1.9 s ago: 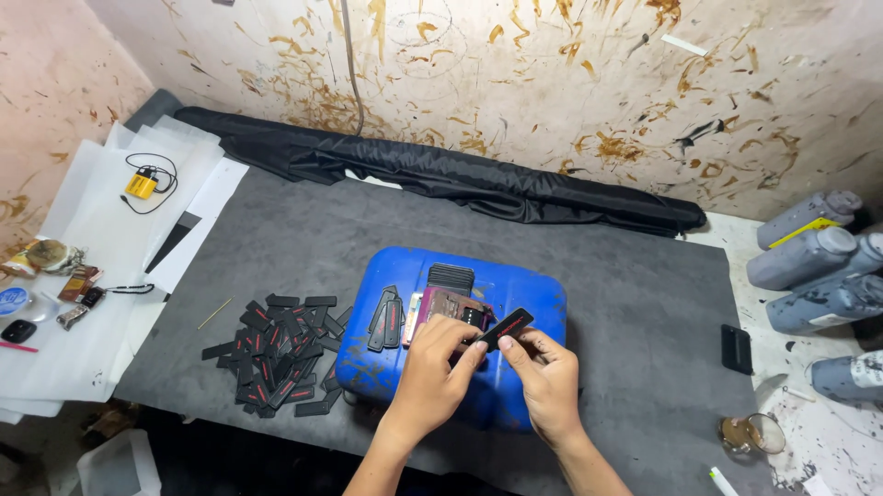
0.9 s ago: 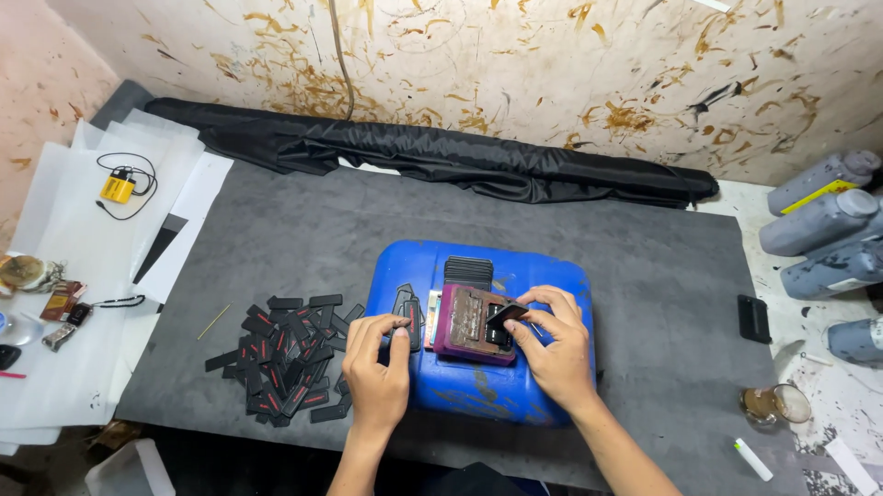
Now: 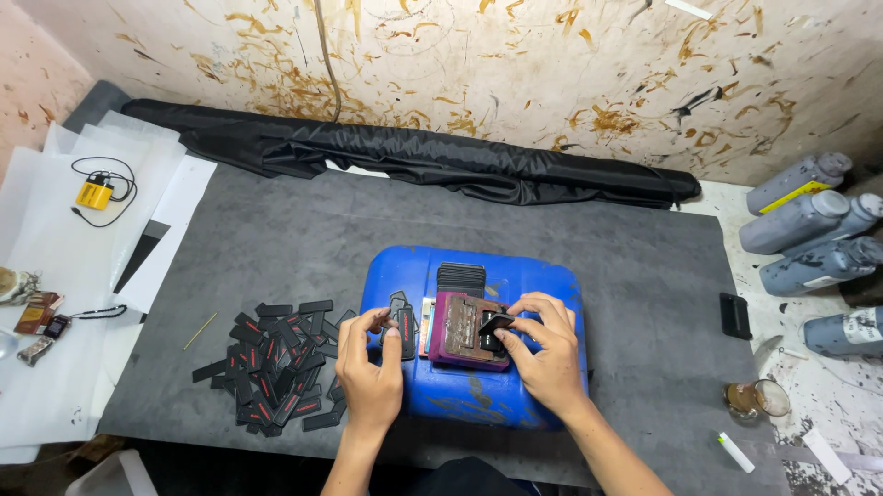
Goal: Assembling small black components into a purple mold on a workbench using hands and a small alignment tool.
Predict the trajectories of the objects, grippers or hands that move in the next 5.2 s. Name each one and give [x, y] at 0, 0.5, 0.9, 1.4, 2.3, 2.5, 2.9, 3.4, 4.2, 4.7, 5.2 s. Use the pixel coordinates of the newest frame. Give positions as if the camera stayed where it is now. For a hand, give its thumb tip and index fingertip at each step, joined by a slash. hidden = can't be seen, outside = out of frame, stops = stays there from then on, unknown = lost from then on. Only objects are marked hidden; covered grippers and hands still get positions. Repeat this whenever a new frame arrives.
small black tag with red lettering: [495, 324] [504, 326] [511, 327] [509, 326] [511, 332] [515, 336] [518, 338] [534, 374] [539, 362] [501, 315] [505, 319]
left hand: [387, 332]/[385, 312] [394, 331]/[392, 311] [394, 332]/[391, 313] [392, 335]/[389, 316] [385, 337]/[382, 319] [386, 338]/[383, 319] [388, 337]/[385, 318] [532, 384]/[524, 351] [528, 376]/[520, 365] [416, 348]/[418, 340] [409, 344]/[411, 335]
right hand: [499, 329]/[504, 331] [507, 332]/[514, 336] [514, 332]/[523, 336] [514, 332]/[518, 331] [519, 336]/[528, 334] [531, 339]/[539, 338] [531, 340]/[543, 339] [544, 388]/[554, 381] [537, 364]/[541, 360] [500, 319]/[506, 318] [505, 324]/[511, 321]

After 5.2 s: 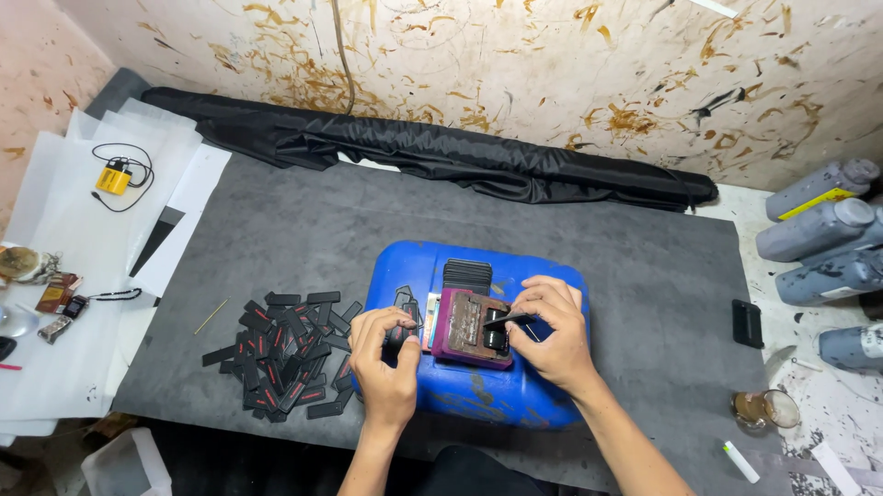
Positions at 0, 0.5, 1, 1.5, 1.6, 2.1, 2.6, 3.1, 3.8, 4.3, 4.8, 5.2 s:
small black tag with red lettering: [508, 318] [517, 319] [532, 327] [549, 356] [550, 349] [530, 330] [492, 312] [499, 314] [526, 330] [527, 330] [527, 331] [573, 345]
left hand: [410, 339]/[412, 331] [414, 337]/[415, 330] [428, 338]/[431, 326] [537, 362]/[534, 352] [539, 359]/[534, 351] [479, 351]/[475, 316] [385, 358]/[377, 330] [384, 353]/[371, 327] [396, 352]/[385, 326] [397, 352]/[383, 327] [401, 354]/[389, 330] [501, 385]/[490, 351]
right hand: [508, 323]/[513, 320] [514, 325]/[521, 323] [530, 330]/[537, 329] [540, 361]/[548, 355] [543, 360]/[550, 352] [532, 338]/[539, 335] [496, 319]/[506, 317] [505, 324]/[514, 320] [527, 332]/[533, 327] [531, 335]/[542, 331] [534, 336]/[545, 332] [571, 356]/[561, 351]

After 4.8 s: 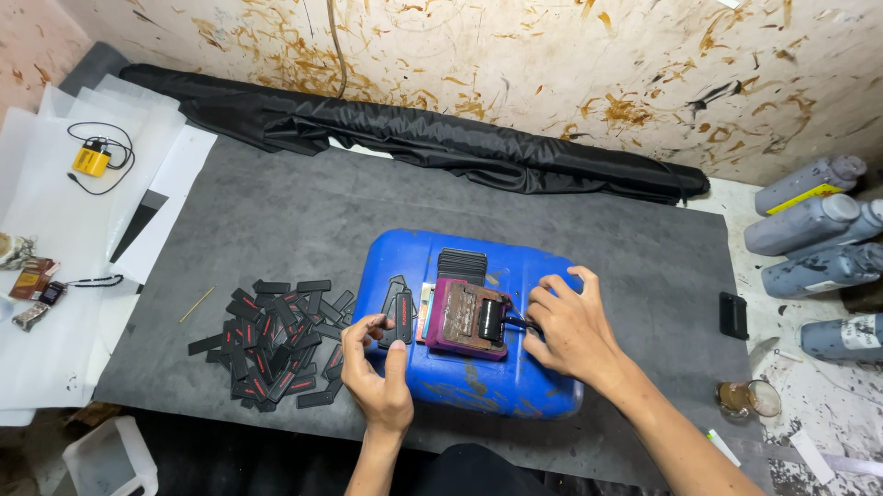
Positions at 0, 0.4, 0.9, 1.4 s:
small black tag with red lettering: [521, 322] [569, 338] [560, 359] [569, 376]
left hand: [395, 345]/[384, 321] [498, 377]/[487, 343] [563, 366]/[558, 355] [547, 381]/[543, 372]
right hand: [529, 328]/[539, 323] [568, 348]/[557, 343] [562, 370]/[566, 368] [573, 377]/[581, 374]

